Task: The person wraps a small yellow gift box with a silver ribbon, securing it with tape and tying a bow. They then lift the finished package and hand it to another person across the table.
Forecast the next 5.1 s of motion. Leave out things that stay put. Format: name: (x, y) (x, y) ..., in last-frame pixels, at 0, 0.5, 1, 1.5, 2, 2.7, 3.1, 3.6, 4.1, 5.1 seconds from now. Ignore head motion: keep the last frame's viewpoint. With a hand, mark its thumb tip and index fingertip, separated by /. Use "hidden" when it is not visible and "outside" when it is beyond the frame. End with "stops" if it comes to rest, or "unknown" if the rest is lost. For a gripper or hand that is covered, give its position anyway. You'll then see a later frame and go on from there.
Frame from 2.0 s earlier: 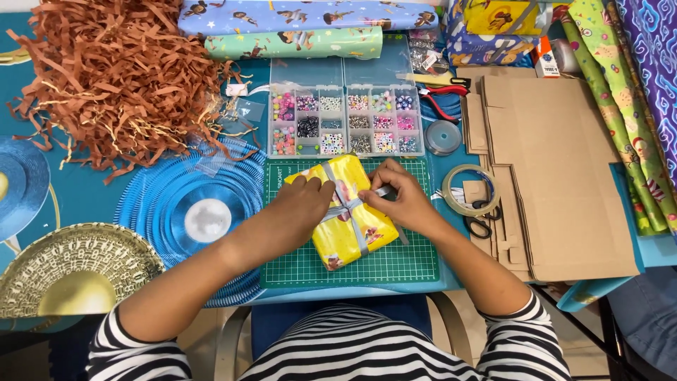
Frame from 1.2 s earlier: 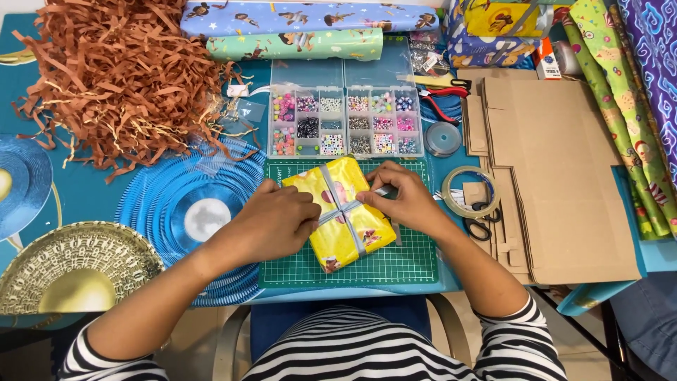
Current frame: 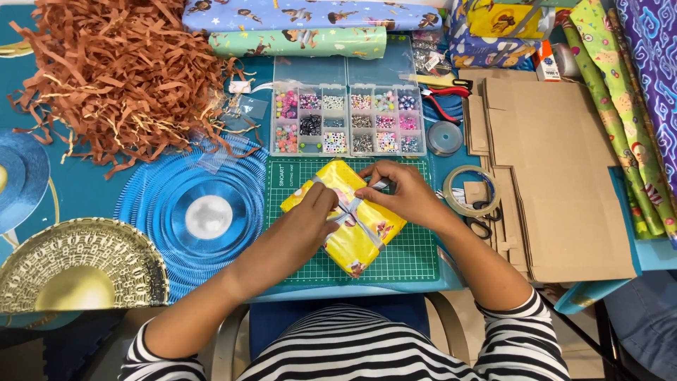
left hand: (337, 224)/(338, 209) (323, 227)/(325, 226) (353, 241)/(353, 238) (347, 222)/(354, 224) (345, 221)/(361, 221) (342, 209)/(351, 196) (344, 208)/(350, 195) (345, 214)/(344, 198) (344, 214)/(341, 205) (346, 218)/(347, 210)
right hand: (361, 193)/(370, 189) (361, 194)/(369, 191) (361, 193)/(370, 190) (361, 194)/(370, 192) (361, 196)/(370, 192) (379, 207)/(372, 209) (349, 199)/(343, 191) (345, 200)/(350, 190) (350, 216)/(349, 210) (357, 215)/(358, 197)

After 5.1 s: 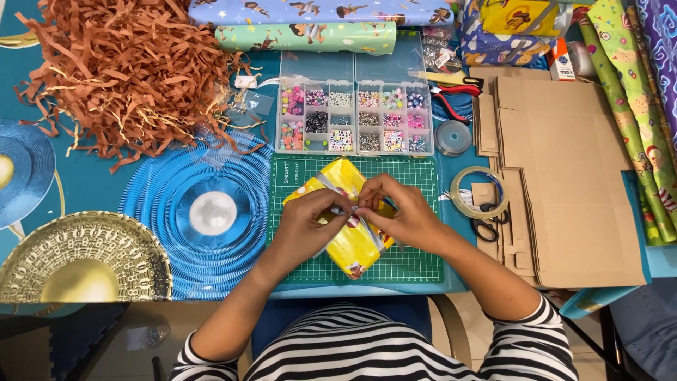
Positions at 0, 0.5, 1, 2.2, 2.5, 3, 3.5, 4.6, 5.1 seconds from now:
left hand: (350, 218)/(351, 210) (346, 215)/(350, 208) (349, 221)/(353, 212) (347, 233)/(352, 219) (348, 235)/(358, 227) (345, 227)/(333, 202) (350, 213)/(345, 207) stops
right hand: (361, 215)/(363, 197) (350, 209)/(343, 195) (357, 210)/(354, 202) (360, 193)/(352, 188) (361, 186)/(359, 171) (357, 201)/(354, 173) (363, 200)/(366, 181) (355, 203)/(355, 205) (365, 193)/(359, 194)

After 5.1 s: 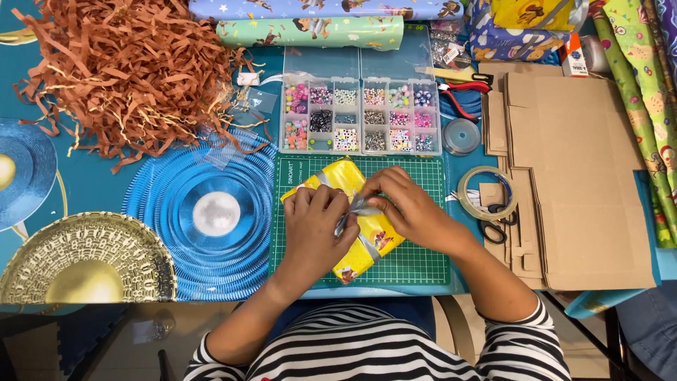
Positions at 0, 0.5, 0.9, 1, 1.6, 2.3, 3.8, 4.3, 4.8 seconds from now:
yellow wrapped gift box: (343, 219) (344, 221) (346, 221) (345, 221) (343, 220) (344, 223) (360, 215) (361, 200) (361, 200)
silver ribbon: (353, 210) (354, 210) (350, 214) (350, 213) (349, 214) (348, 214) (363, 212) (363, 196) (363, 196)
left hand: (353, 218)/(349, 209) (354, 218)/(349, 210) (322, 220)/(324, 214) (333, 228)/(326, 219) (326, 229)/(327, 227) (337, 257)/(349, 215) (314, 231)/(312, 195) (322, 229)/(281, 173) (333, 244)/(292, 181)
right hand: (369, 198)/(363, 198) (369, 203)/(365, 204) (377, 190)/(363, 181) (370, 194)/(361, 182) (368, 196)/(366, 195) (355, 287)/(345, 229) (404, 257)/(409, 214) (389, 236)/(438, 182) (398, 251)/(427, 184)

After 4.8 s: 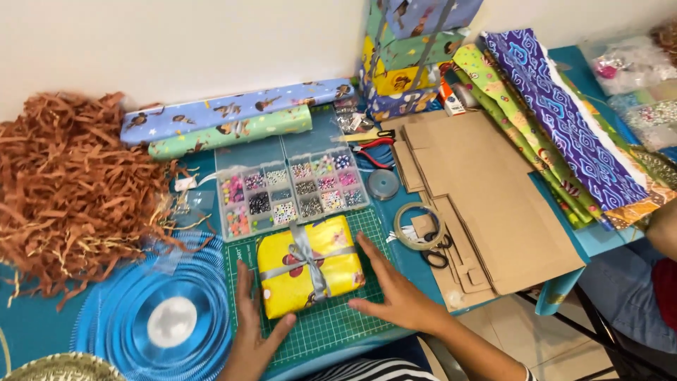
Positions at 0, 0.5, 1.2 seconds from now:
yellow wrapped gift box: (310, 265) (357, 230) outside
silver ribbon: (310, 259) (358, 224) outside
left hand: (291, 315)/(241, 266) (320, 297)/(289, 231) outside
right hand: (350, 302)/(360, 234) (406, 256)/(416, 203) outside

